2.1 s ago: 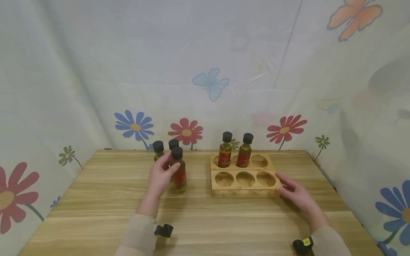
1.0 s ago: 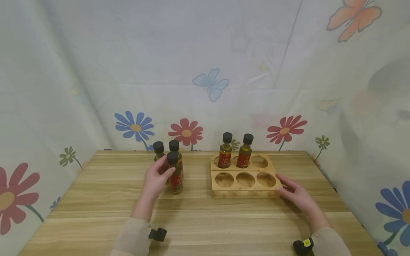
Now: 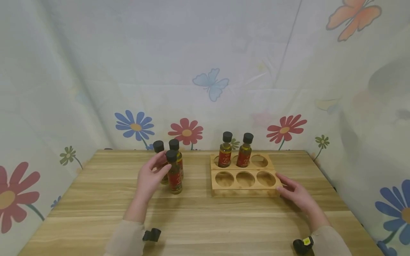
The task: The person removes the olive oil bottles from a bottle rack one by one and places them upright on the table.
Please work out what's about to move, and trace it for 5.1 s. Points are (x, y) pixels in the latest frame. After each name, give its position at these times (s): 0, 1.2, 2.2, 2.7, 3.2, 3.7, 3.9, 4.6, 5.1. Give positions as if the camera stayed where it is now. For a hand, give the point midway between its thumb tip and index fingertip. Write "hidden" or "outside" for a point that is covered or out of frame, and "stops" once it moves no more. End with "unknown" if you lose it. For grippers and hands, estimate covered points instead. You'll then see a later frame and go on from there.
left hand: (165, 157) (174, 154) (203, 157) (213, 154) (216, 146) (217, 139) (219, 137) (223, 136) (224, 137)

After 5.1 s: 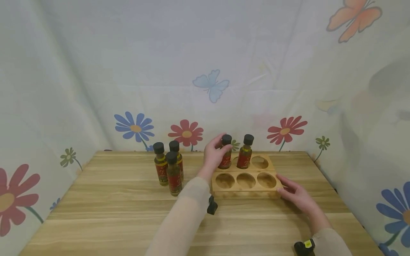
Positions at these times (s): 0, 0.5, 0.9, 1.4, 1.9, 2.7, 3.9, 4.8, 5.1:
olive oil bottle with red label and black cap: (226, 153) (226, 152) (225, 149) (226, 147) (225, 156) (210, 169) (182, 183) (157, 184) (156, 180)
left hand: (224, 138) (224, 137) (224, 132) (224, 130) (223, 136) (206, 148) (178, 162) (153, 164) (151, 160)

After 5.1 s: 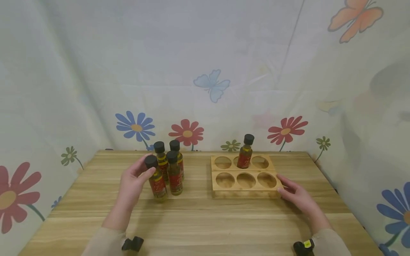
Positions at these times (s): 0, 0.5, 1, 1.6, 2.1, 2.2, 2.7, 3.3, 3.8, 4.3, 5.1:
left hand: (151, 160) (152, 157) (154, 156) (155, 157) (147, 159) (146, 160) (149, 162) (167, 171) (182, 175) (200, 175) (222, 160)

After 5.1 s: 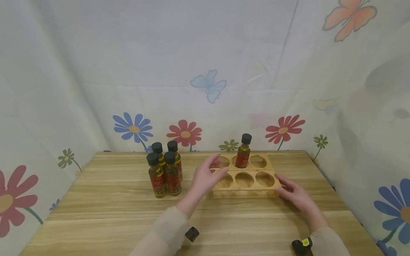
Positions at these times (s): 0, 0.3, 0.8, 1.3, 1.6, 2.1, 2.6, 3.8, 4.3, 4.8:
olive oil bottle with red label and black cap: (243, 152) (243, 152) (243, 152) (243, 152) (243, 152) (243, 152) (244, 153) (240, 147) (236, 151) (231, 157)
left hand: (221, 160) (228, 152) (234, 145) (238, 138) (240, 137) (240, 138) (242, 139) (237, 131) (232, 134) (226, 138)

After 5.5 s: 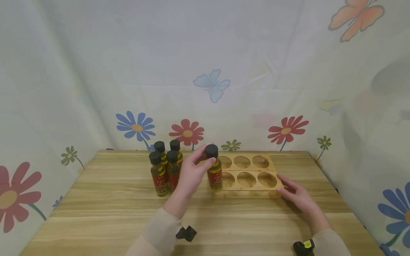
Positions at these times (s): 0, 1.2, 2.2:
olive oil bottle with red label and black cap: (214, 169) (176, 185) hidden
left hand: (211, 149) (172, 165) unknown

